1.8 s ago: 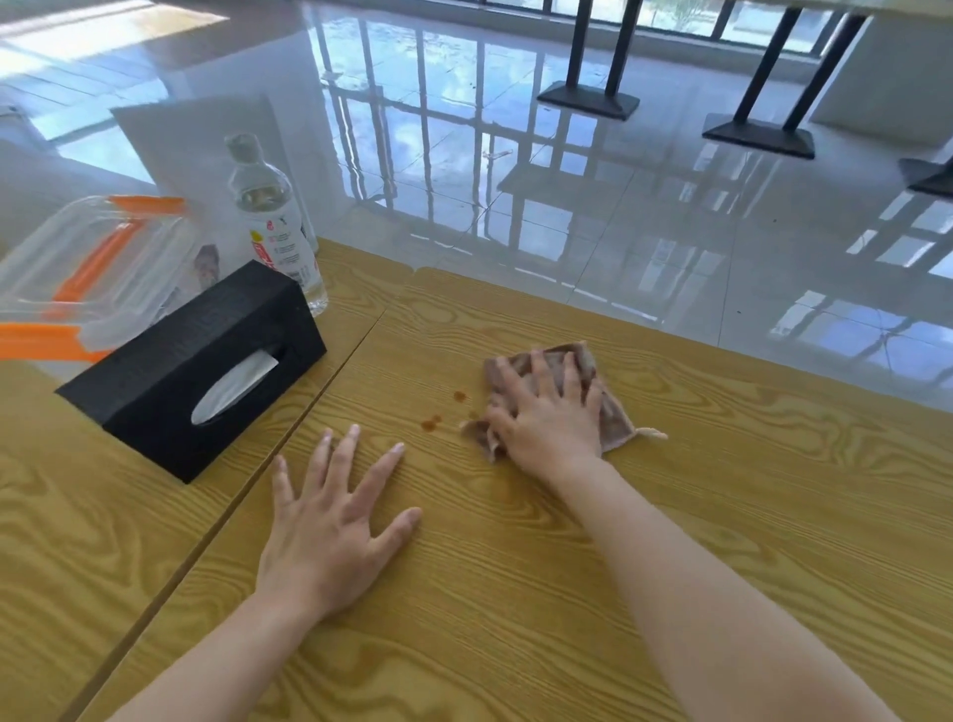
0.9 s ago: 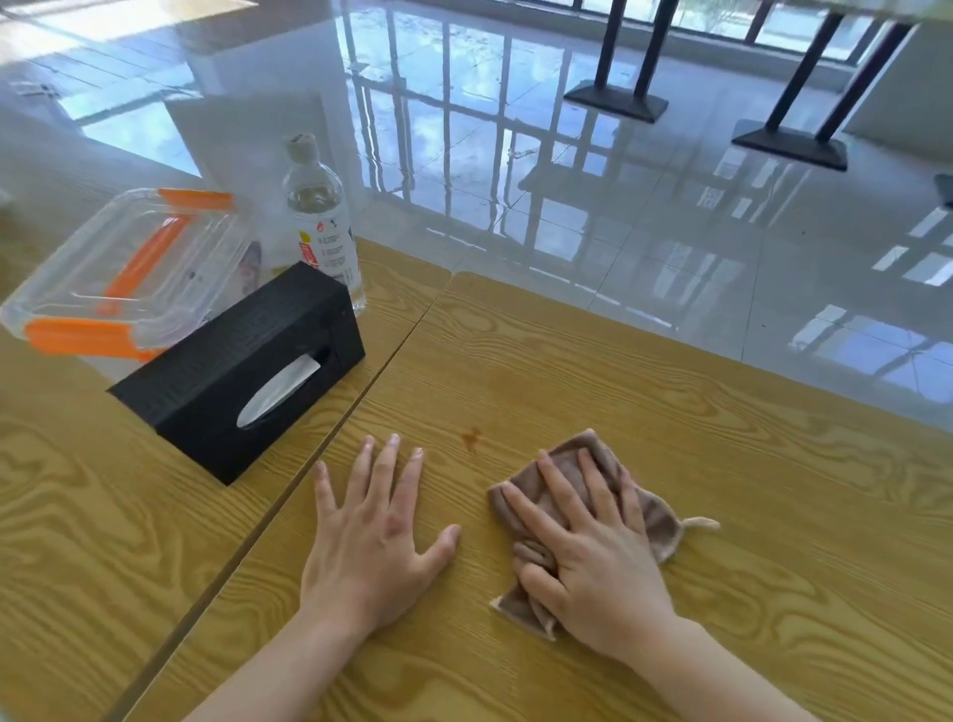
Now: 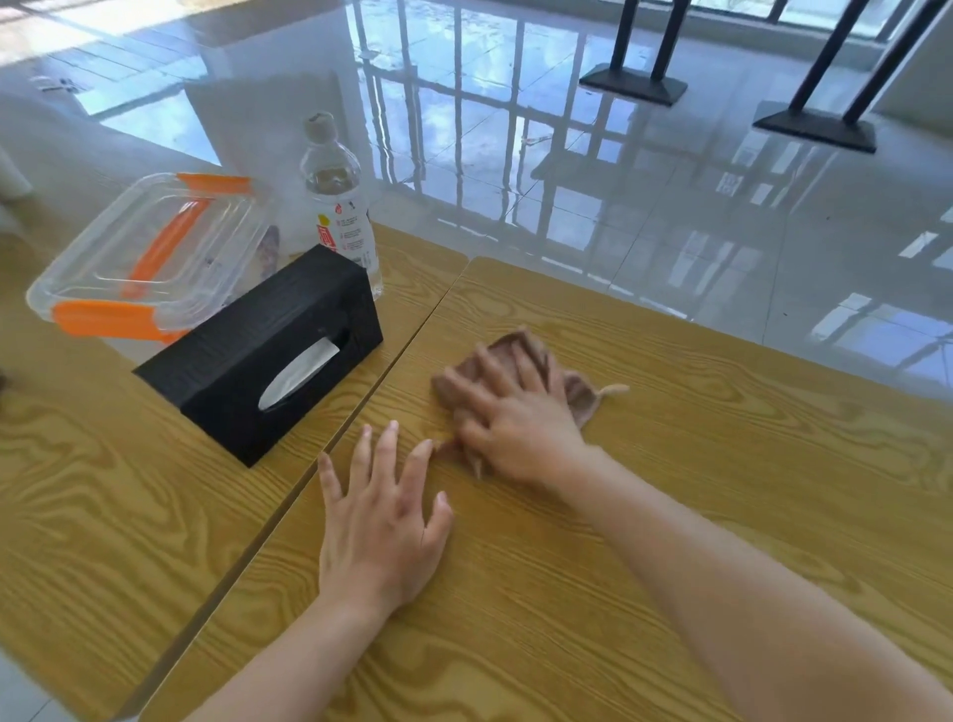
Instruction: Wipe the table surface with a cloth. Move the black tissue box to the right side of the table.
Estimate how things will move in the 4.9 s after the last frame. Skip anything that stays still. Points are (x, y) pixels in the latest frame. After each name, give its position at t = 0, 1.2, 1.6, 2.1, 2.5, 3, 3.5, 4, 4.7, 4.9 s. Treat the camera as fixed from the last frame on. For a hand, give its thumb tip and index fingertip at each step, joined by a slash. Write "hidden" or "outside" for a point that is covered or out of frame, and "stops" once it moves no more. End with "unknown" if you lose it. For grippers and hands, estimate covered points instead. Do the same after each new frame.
brown cloth: (514, 395) (531, 529) (517, 556) (329, 581) (175, 571) (87, 542) (82, 510) (64, 503) (27, 499) (27, 499)
left hand: (442, 494)/(428, 446) (407, 531)/(406, 482) (521, 598)/(510, 487) (317, 623)/(324, 553) (161, 602)/(186, 537) (80, 556)/(113, 491) (89, 515)/(102, 454) (88, 503)/(94, 447) (224, 409)/(122, 336) (238, 409)/(128, 342)
right hand: (459, 416)/(448, 367) (478, 567)/(464, 484) (517, 583)/(531, 502) (347, 612)/(356, 550) (187, 592)/(213, 546) (92, 562)/(116, 487) (87, 525)/(112, 459) (102, 521)/(116, 461) (312, 292)/(350, 249) (318, 260)/(370, 231)

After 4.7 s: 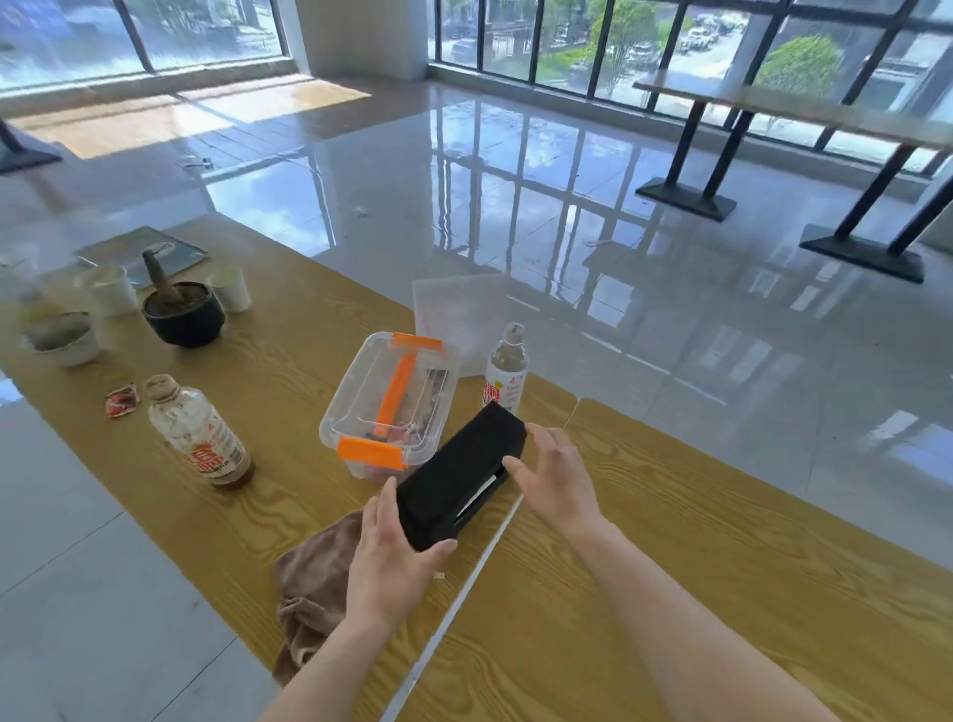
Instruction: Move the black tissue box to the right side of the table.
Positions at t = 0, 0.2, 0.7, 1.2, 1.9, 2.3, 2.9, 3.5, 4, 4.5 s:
black tissue box: (462, 476) (461, 475) (454, 479) (478, 488) (615, 526) (732, 620) outside outside outside outside
left hand: (456, 537)/(388, 474) (455, 534)/(386, 476) (450, 523)/(397, 483) (469, 533)/(417, 476) (585, 564)/(545, 470) (686, 644)/(669, 521) outside outside outside outside
right hand: (508, 457)/(528, 424) (507, 429)/(533, 402) (496, 429)/(508, 401) (531, 445)/(540, 433) (708, 514)/(721, 505) (881, 673)/(904, 678) outside outside outside outside

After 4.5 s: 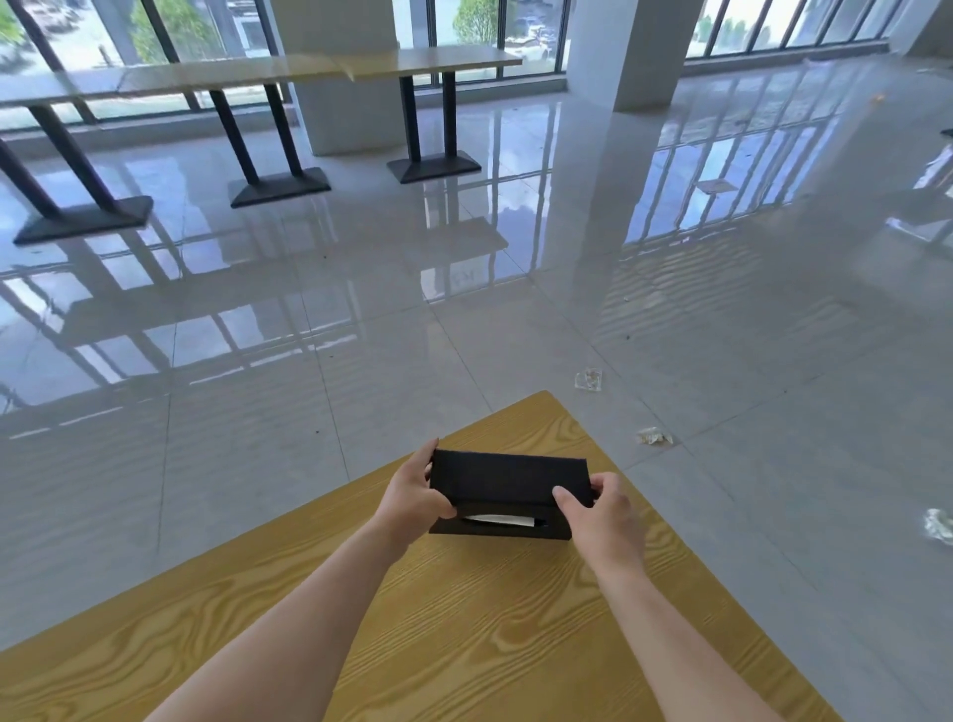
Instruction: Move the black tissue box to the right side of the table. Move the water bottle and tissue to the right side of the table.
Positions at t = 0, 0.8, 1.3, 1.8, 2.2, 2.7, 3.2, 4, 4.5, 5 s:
left hand: (452, 517)/(439, 441) (442, 513)/(413, 451) (250, 675)/(196, 581) outside outside unknown
right hand: (558, 485)/(583, 484) (530, 500)/(550, 464) (323, 628)/(348, 550) outside outside outside unknown

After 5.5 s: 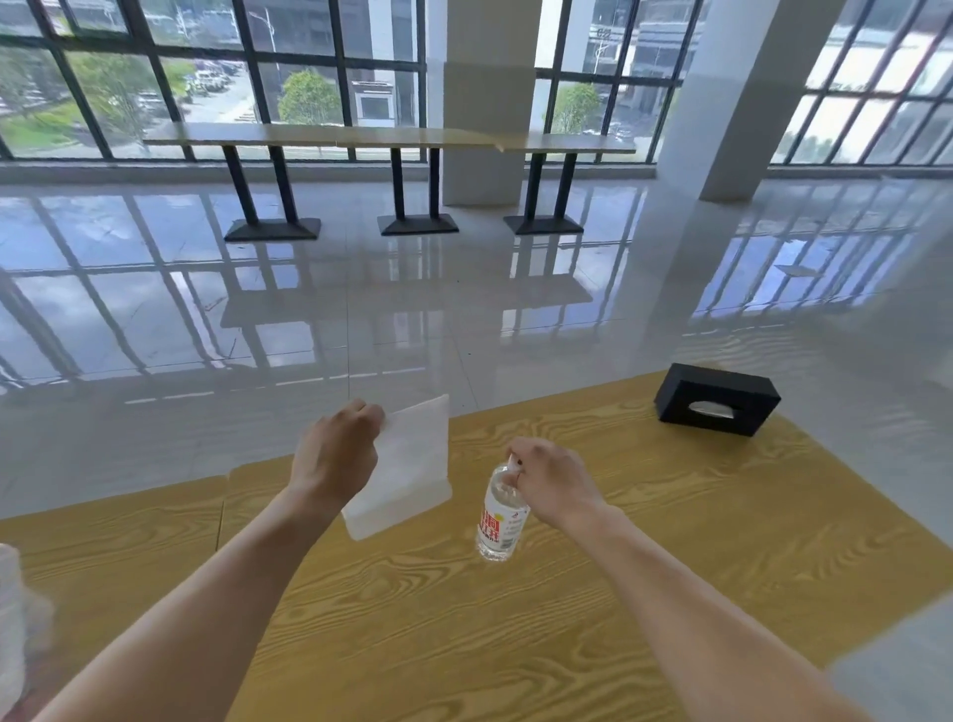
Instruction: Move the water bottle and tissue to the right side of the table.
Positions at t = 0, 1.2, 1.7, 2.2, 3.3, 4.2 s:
clear water bottle: (503, 511) (609, 502) (613, 500) (613, 500) hidden hidden
white translucent sign stand: (402, 466) (531, 446) (566, 405) (702, 386) (877, 419) (812, 377)
left hand: (344, 442)/(365, 442) (491, 422)/(502, 425) (527, 372)/(543, 377) (679, 343)/(695, 347) (843, 356)/(850, 360) (795, 332)/(797, 335)
right hand: (510, 468)/(515, 463) (621, 468)/(618, 453) (636, 403)/(642, 363) (745, 350)/(744, 358) (934, 391)/(939, 400) (845, 361)/(857, 366)

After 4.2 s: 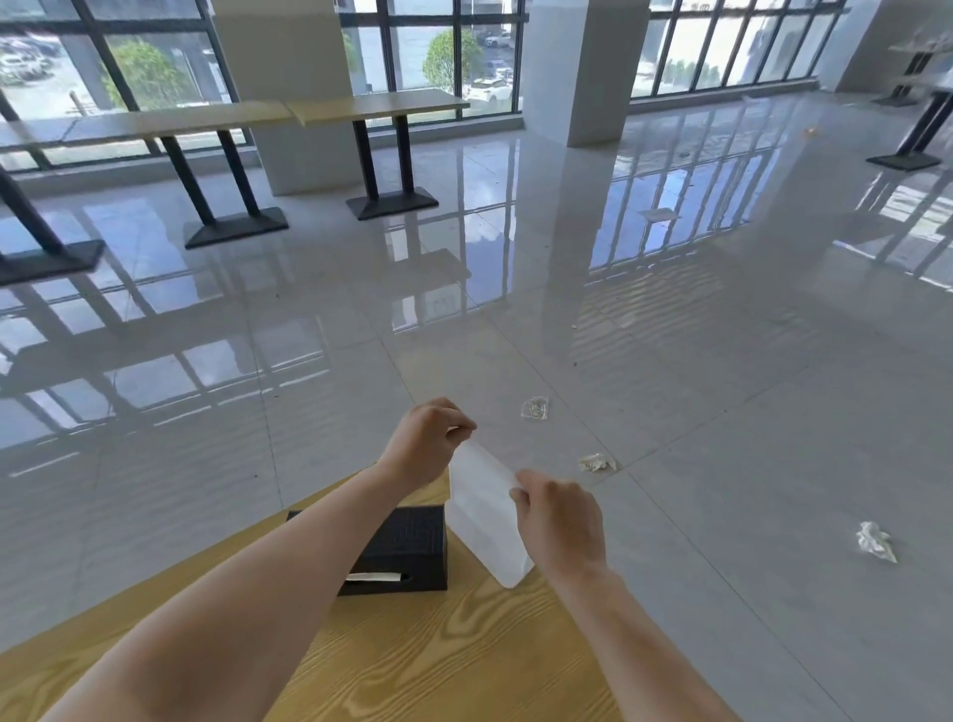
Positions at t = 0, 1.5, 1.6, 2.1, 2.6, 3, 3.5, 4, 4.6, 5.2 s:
white translucent sign stand: (488, 509) (466, 472) (464, 470) (454, 463) (453, 462) (447, 461) (444, 461) (442, 444) stops
left hand: (465, 429)/(473, 429) (460, 403)/(459, 404) (455, 400)/(455, 402) (444, 393)/(446, 396) (446, 392)/(449, 398) (439, 389)/(441, 395) (425, 390)/(426, 406) (368, 427)/(366, 393) (256, 552)/(231, 493) outside
right hand: (519, 486)/(528, 501) (492, 438)/(493, 431) (489, 437)/(486, 432) (474, 431)/(470, 434) (474, 429)/(473, 422) (463, 429)/(462, 418) (459, 428)/(462, 418) (461, 449)/(485, 421) (430, 494)/(440, 450) (196, 633)/(222, 559)

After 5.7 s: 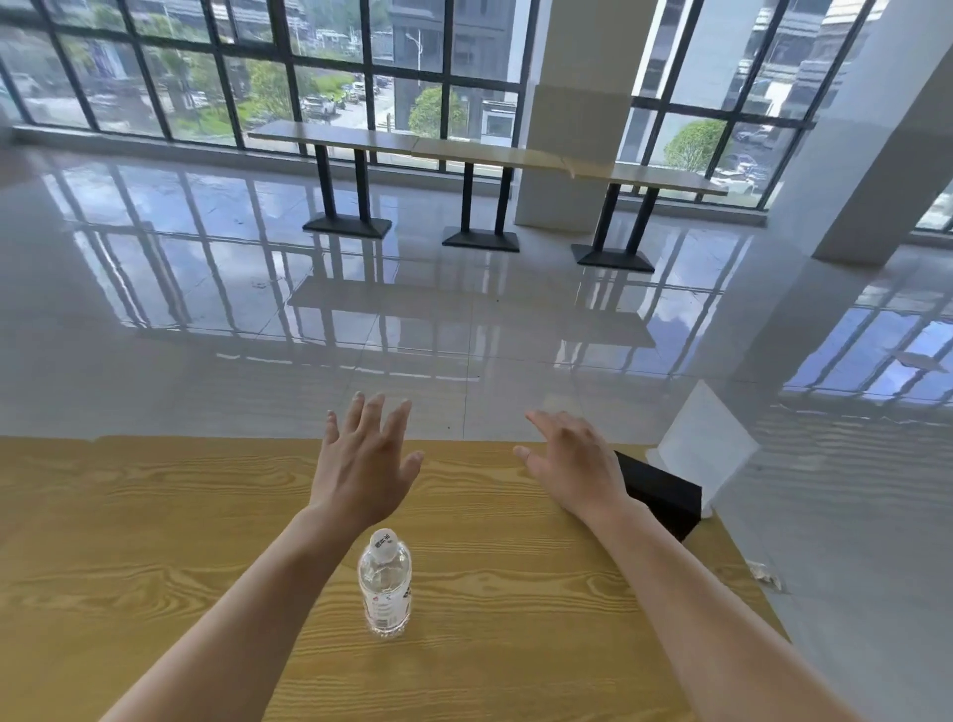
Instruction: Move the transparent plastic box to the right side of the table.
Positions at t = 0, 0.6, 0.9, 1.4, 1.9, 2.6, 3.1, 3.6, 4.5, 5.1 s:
clear plastic box with orange latches: hidden outside outside outside outside outside outside outside (228, 597) (245, 606)
left hand: (420, 446)/(402, 392) (228, 528)/(188, 473) (54, 569)/(10, 508) outside outside outside outside outside (201, 626)/(200, 557) (237, 600)/(246, 529)
right hand: (518, 443)/(531, 407) (345, 486)/(353, 448) (195, 507)/(211, 456) outside/(6, 482) outside outside outside outside/(2, 535) (278, 621)/(281, 620) (287, 645)/(326, 615)

